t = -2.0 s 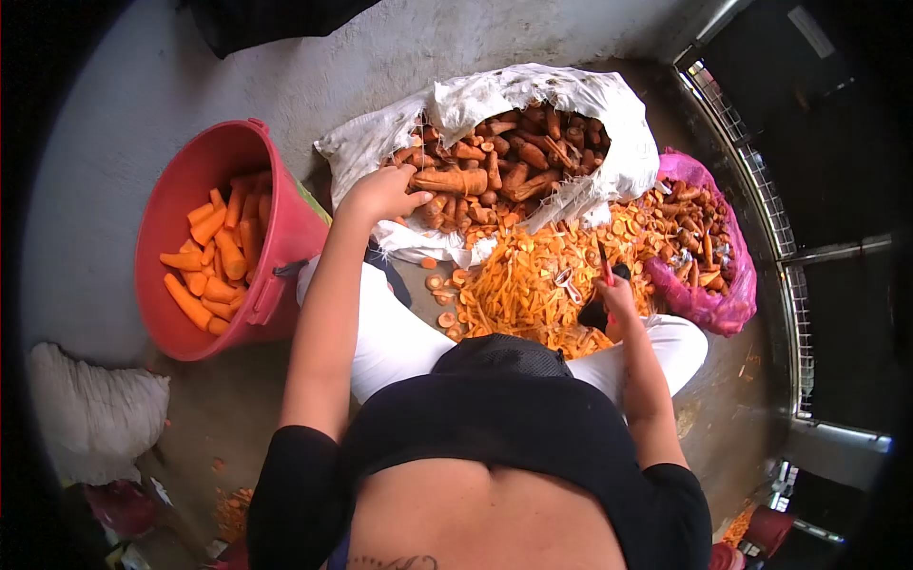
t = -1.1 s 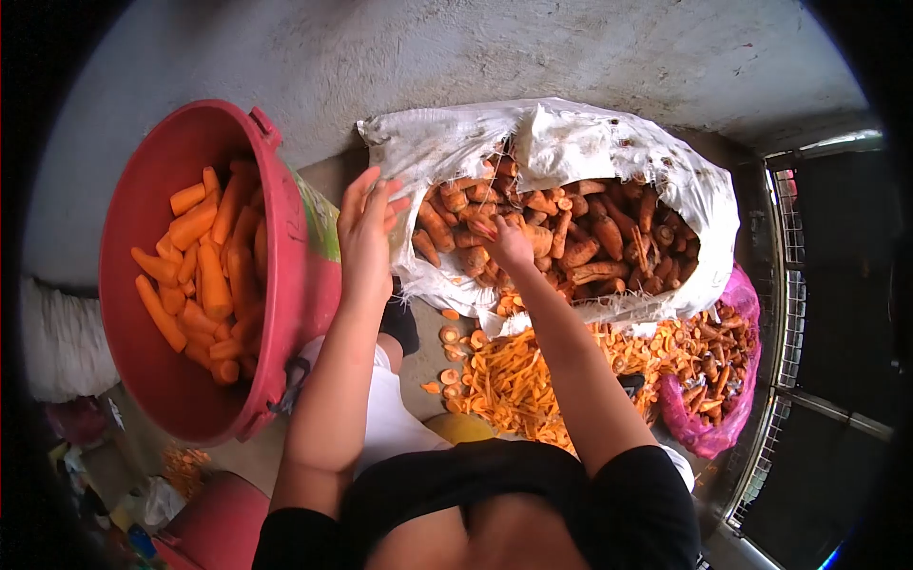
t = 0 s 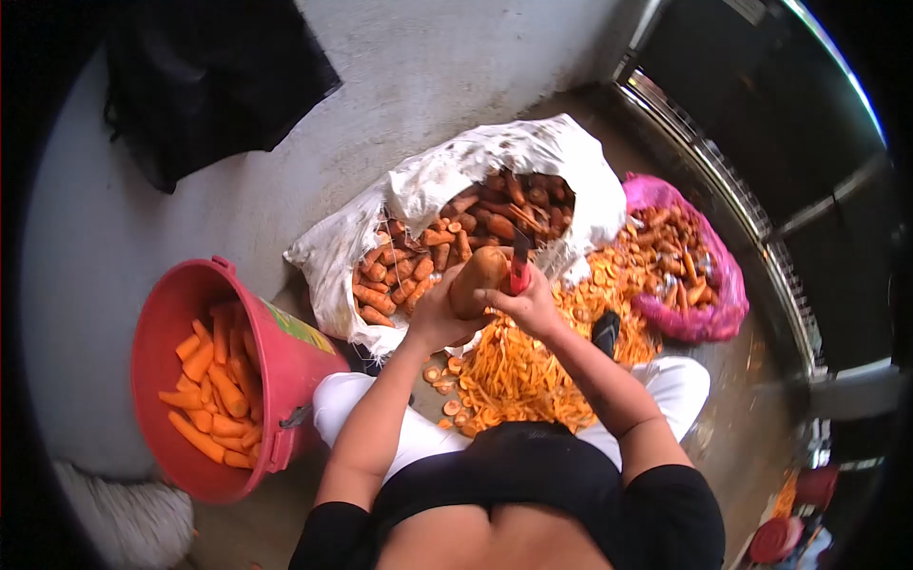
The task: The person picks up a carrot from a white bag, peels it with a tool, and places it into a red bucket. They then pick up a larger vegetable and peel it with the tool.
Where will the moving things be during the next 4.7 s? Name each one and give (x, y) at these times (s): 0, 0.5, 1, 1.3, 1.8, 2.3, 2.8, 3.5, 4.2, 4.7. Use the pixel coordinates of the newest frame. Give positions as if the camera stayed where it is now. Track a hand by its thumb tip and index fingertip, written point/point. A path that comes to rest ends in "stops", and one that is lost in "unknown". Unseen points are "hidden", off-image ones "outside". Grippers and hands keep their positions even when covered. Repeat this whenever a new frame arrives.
large thick carrot: (475, 282) (470, 323) (465, 323) (466, 327) (471, 326) (474, 333) (478, 341) (476, 348) (480, 349) (482, 328)
red-handled knife: (519, 268) (538, 334) (506, 345) (511, 342) (515, 341) (519, 342) (523, 344) (523, 334) (558, 346) (522, 345)
left hand: (495, 320)/(468, 258) (472, 353)/(459, 315) (473, 350)/(457, 316) (476, 354)/(460, 321) (479, 355)/(461, 321) (482, 363)/(466, 331) (488, 374)/(475, 339) (485, 380)/(480, 344) (492, 373)/(487, 336) (489, 357)/(476, 328)
right hand: (479, 296)/(487, 257) (541, 345)/(541, 341) (510, 356)/(525, 353) (514, 354)/(530, 350) (518, 352)/(534, 351) (520, 352)/(537, 350) (526, 350)/(542, 348) (525, 346)/(540, 341) (559, 345)/(563, 352) (526, 356)/(533, 359)

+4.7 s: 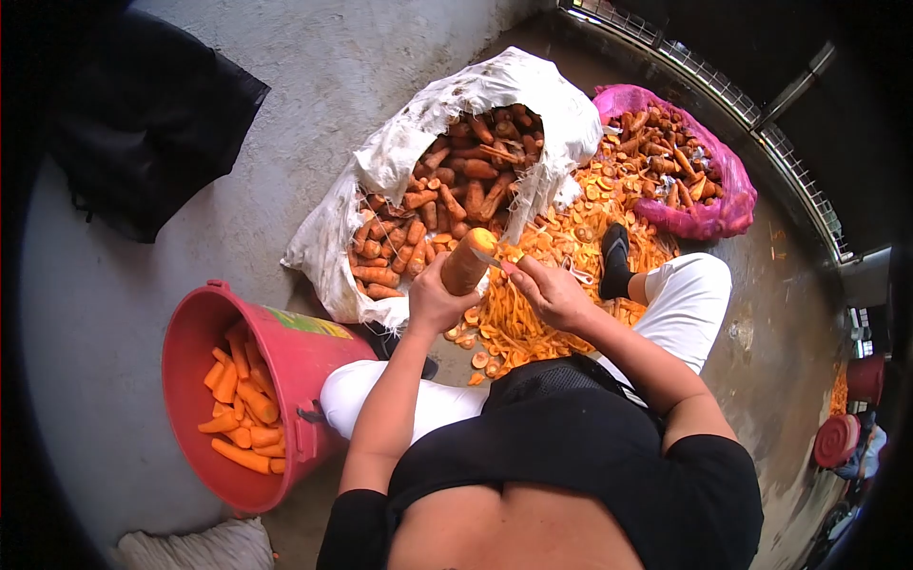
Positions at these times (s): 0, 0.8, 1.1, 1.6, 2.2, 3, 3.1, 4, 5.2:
large thick carrot: (466, 264) (466, 272) (464, 281) (457, 275) (456, 280) (472, 288) (473, 284) (474, 297) (460, 282)
red-handled knife: (505, 266) (503, 261) (552, 245) (506, 271) (488, 284) (567, 248) (557, 248) (537, 231) (495, 298)
left hand: (479, 290)/(459, 265) (476, 301)/(455, 271) (479, 307)/(462, 276) (476, 297)/(455, 263) (476, 301)/(452, 269) (487, 314)/(471, 281) (487, 311)/(472, 280) (485, 329)/(479, 286) (477, 304)/(455, 274)
right hand: (510, 276)/(523, 280) (507, 270)/(522, 274) (551, 248)/(554, 246) (514, 280)/(528, 280) (495, 296)/(514, 284) (569, 252)/(571, 254) (552, 261)/(558, 258) (525, 244)/(543, 235) (503, 311)/(518, 301)

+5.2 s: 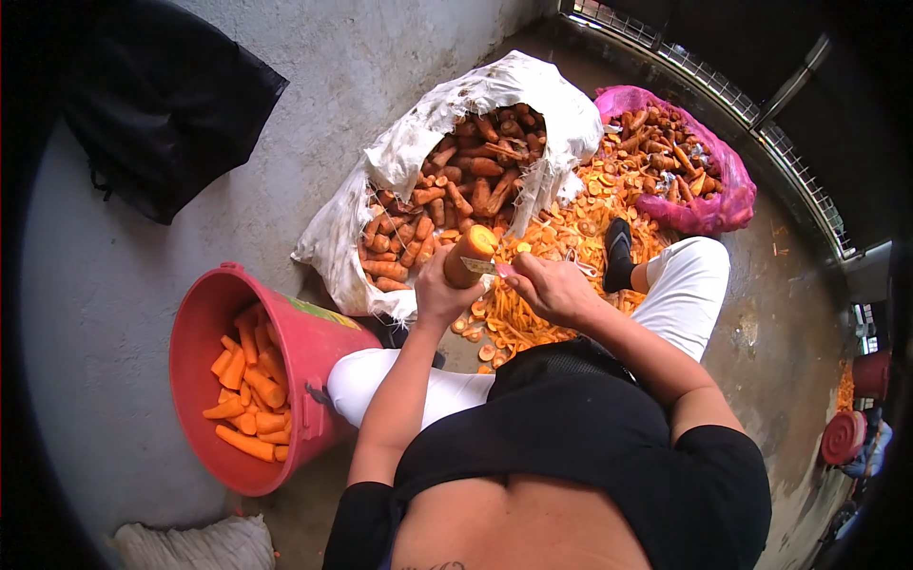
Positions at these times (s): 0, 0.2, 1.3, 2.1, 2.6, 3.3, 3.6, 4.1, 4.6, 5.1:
red-handled knife: (501, 269) (502, 264) (508, 247) (492, 253) (498, 251) (501, 251) (493, 257) (510, 235) (494, 259) (501, 253)
right hand: (509, 281)/(523, 273) (509, 274)/(523, 269) (510, 252)/(525, 251) (495, 260)/(515, 258) (502, 261)/(523, 258) (508, 257)/(524, 255) (499, 265)/(520, 261) (512, 241)/(528, 244) (500, 266)/(518, 265) (504, 261)/(524, 261)

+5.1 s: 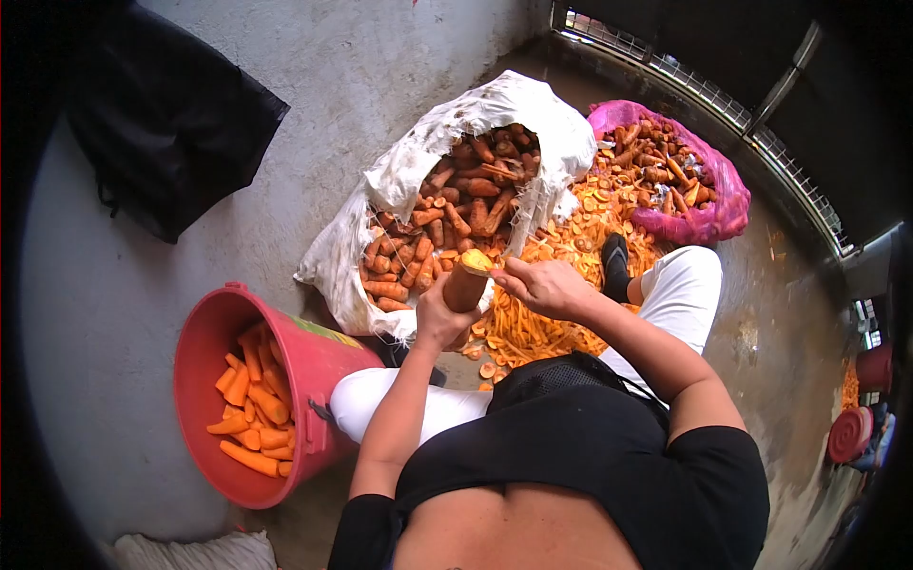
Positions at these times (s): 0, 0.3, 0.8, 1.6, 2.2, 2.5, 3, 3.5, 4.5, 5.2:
large thick carrot: (465, 284) (466, 285) (471, 286) (485, 303) (474, 297) (474, 301) (475, 292) (474, 286) (461, 284) (451, 291)
red-handled knife: (495, 272) (551, 244) (517, 247) (512, 234) (507, 285) (509, 281) (543, 245) (501, 279) (493, 292) (497, 308)
left hand: (480, 308)/(464, 278) (483, 304)/(464, 274) (486, 313)/(475, 278) (488, 332)/(495, 290) (481, 330)/(486, 291) (482, 330)/(484, 289) (484, 320)/(478, 282) (482, 313)/(469, 283) (478, 295)/(453, 265) (470, 287)/(446, 262)
right hand: (498, 279)/(518, 279) (546, 250)/(555, 260) (500, 290)/(506, 250) (504, 247)/(525, 245) (515, 290)/(526, 288) (514, 284)/(528, 284) (547, 250)/(545, 251) (509, 284)/(521, 281) (502, 297)/(518, 290) (503, 312)/(520, 302)

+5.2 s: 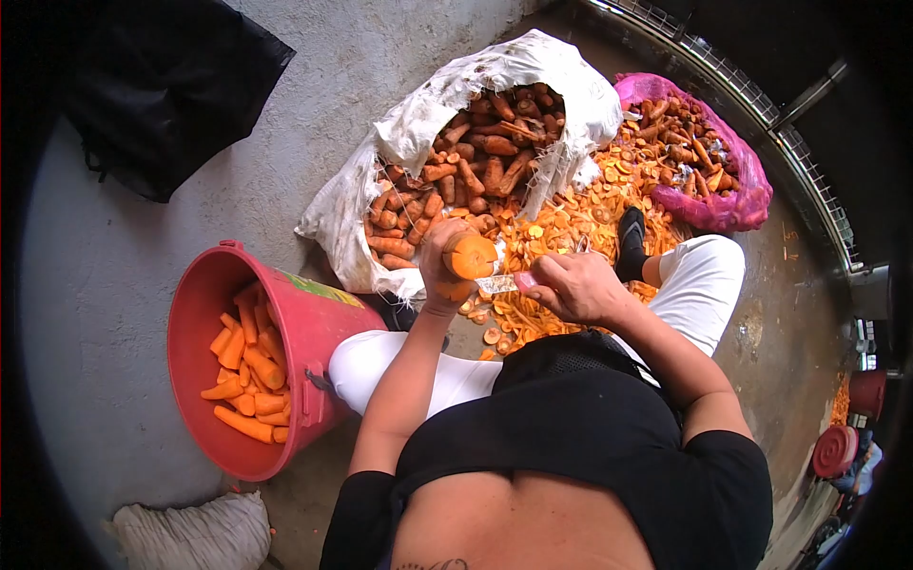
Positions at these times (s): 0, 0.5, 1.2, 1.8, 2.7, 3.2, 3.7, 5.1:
large thick carrot: (466, 258) (451, 240) (475, 239) (476, 232) (480, 233) (473, 241) (469, 240) (483, 246)
red-handled knife: (519, 282) (556, 216) (519, 232) (552, 238) (501, 209) (499, 219) (490, 201) (514, 212)
left hand: (487, 254)/(464, 226) (416, 208)/(444, 207) (448, 210)/(484, 214) (451, 204)/(482, 213) (460, 218)/(491, 214) (471, 241)/(489, 220) (462, 235)/(486, 224) (482, 243)/(501, 225)
right hand: (526, 288)/(544, 277) (559, 216)/(553, 240) (507, 238)/(509, 237) (547, 244)/(556, 245) (510, 216)/(522, 211) (507, 225)/(524, 218) (498, 203)/(514, 197) (520, 218)/(538, 215)

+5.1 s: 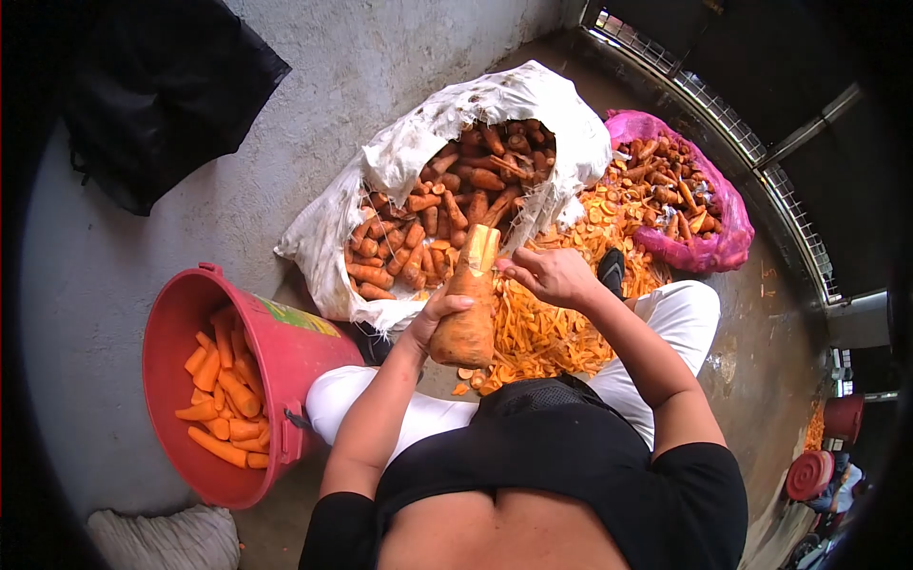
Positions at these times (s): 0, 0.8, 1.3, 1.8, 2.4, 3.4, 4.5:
large thick carrot: (468, 299) (475, 312) (476, 292) (464, 273) (466, 300) (464, 307) (475, 295)
red-handled knife: (501, 265) (567, 208) (544, 217) (524, 225) (505, 250) (550, 231) (500, 276)
left hand: (468, 299)/(487, 277) (471, 315)/(491, 295) (487, 306)/(483, 268) (465, 308)/(451, 243) (462, 317)/(484, 278) (458, 314)/(485, 287) (427, 263)/(461, 264)
right hand: (507, 272)/(524, 268) (562, 210)/(573, 212) (516, 224)/(521, 228) (500, 241)/(509, 259) (489, 298)/(495, 220) (540, 238)/(547, 241) (468, 291)/(466, 266)

